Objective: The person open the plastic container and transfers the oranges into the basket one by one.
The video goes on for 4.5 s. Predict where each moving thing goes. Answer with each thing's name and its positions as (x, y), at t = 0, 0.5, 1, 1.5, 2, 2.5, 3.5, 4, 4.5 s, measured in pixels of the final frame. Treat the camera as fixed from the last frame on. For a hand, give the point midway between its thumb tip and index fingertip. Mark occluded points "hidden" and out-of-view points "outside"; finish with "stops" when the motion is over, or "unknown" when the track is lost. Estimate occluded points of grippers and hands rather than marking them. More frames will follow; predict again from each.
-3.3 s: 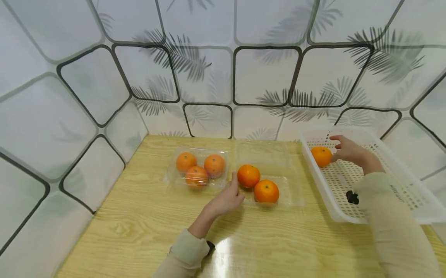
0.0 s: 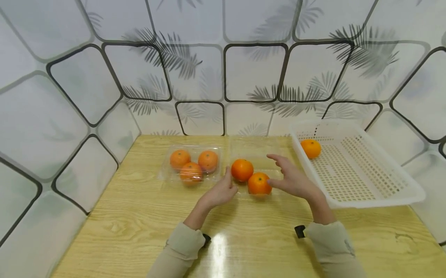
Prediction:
right hand: (267, 168) (262, 172) (256, 176) stops

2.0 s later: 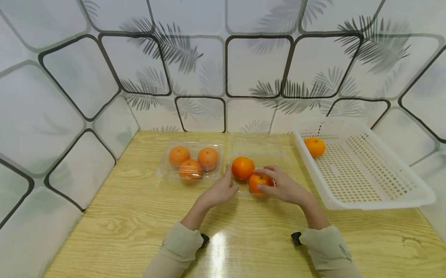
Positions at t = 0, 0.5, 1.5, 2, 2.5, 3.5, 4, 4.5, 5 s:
orange: (261, 184) (261, 184) (260, 181) (261, 181) (262, 181) (265, 174) (269, 171) (274, 164) (277, 161)
right hand: (255, 180) (256, 180) (254, 179) (255, 178) (257, 177) (259, 172) (262, 170) (266, 163) (269, 159)

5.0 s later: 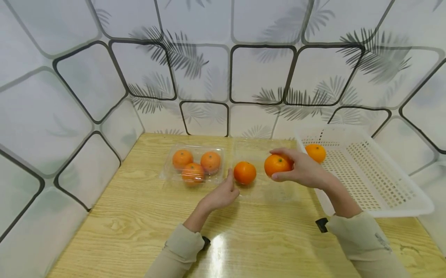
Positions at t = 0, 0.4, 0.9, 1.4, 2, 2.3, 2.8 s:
orange: (278, 166) (282, 162) (292, 152) (308, 140) (331, 132) (335, 136) (338, 153)
right hand: (270, 164) (276, 158) (288, 146) (307, 131) (329, 124) (333, 127) (334, 146)

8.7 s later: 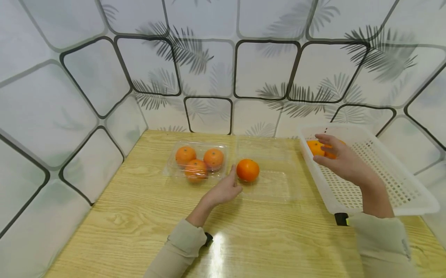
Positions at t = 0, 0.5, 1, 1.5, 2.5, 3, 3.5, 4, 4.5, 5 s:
right hand: (313, 146) (297, 156) (287, 160) unknown

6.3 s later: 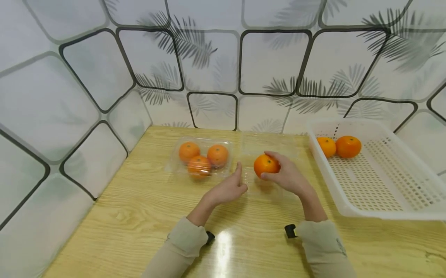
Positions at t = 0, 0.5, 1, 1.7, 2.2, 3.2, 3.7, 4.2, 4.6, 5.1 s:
orange: (266, 166) (277, 161) (289, 155) (312, 130) (336, 111) (358, 130) (345, 157) (339, 161) stops
right hand: (263, 162) (274, 157) (288, 149) (314, 125) (338, 105) (359, 125) (344, 152) (337, 157) (334, 156) (333, 158)

